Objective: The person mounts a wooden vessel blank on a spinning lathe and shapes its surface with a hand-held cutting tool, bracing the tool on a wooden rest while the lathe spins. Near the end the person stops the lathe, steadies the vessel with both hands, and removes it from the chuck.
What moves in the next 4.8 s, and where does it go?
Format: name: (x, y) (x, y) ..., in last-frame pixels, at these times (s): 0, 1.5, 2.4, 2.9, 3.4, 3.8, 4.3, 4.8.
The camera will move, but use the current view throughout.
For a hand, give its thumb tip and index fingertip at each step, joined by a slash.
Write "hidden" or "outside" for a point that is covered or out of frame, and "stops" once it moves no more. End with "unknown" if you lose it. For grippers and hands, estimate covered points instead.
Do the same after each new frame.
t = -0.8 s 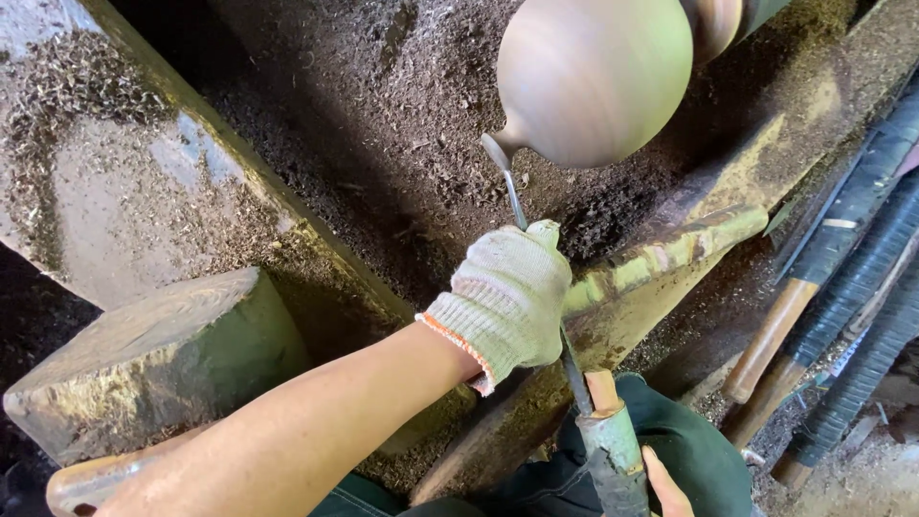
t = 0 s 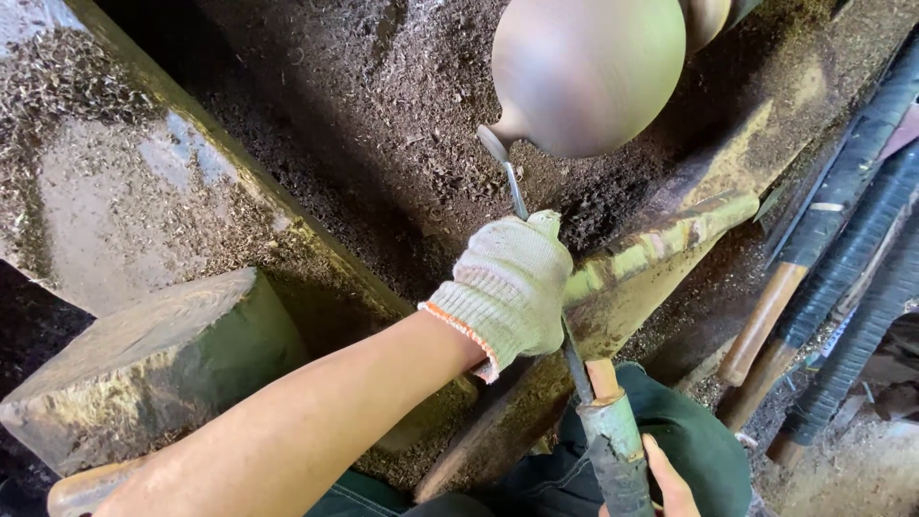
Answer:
long turning chisel with black wrapped handle: (613, 438) (615, 437) (618, 434) (617, 426) (740, 397) (855, 370) stops
left hand: (538, 323)/(529, 279) (539, 324)/(533, 281) (543, 322)/(534, 286) (542, 321)/(533, 284) (506, 112)/(489, 86) (424, 127)/(406, 99) (431, 160)/(409, 126) (443, 227)/(405, 189)
right hand: (629, 488)/(640, 438) (631, 488)/(644, 437) (637, 479)/(644, 436) (626, 466)/(636, 424) unknown

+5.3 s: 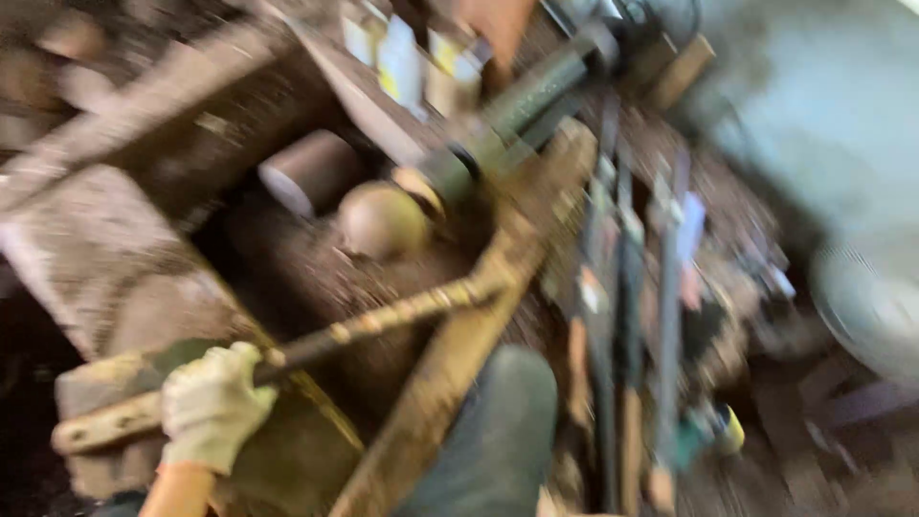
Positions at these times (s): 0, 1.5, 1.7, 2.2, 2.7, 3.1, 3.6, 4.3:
long turning chisel with black wrapped handle: (599, 330) (651, 282) (650, 271) stops
round wooden vessel: (382, 221) (377, 206) (358, 209) (356, 237) (352, 253) (344, 258) (351, 237) (362, 193)
notched wooden tool rest bar: (299, 353) (352, 347) (352, 347) (352, 347) (338, 424) (339, 412) (376, 453) (376, 453)
left hand: (274, 395)/(252, 368) (400, 238)/(373, 202) (394, 238)/(363, 203) (383, 233)/(365, 220) (333, 452)/(301, 408) (282, 443)/(290, 413) (347, 317)/(301, 280) (386, 236)/(349, 199)
right hand: (649, 400)/(620, 372) (643, 363)/(653, 362) (647, 338)/(672, 331) (423, 268)/(409, 273) (419, 260)/(388, 260) (402, 257)/(383, 253) (415, 249)/(390, 245) (416, 247)/(394, 243)

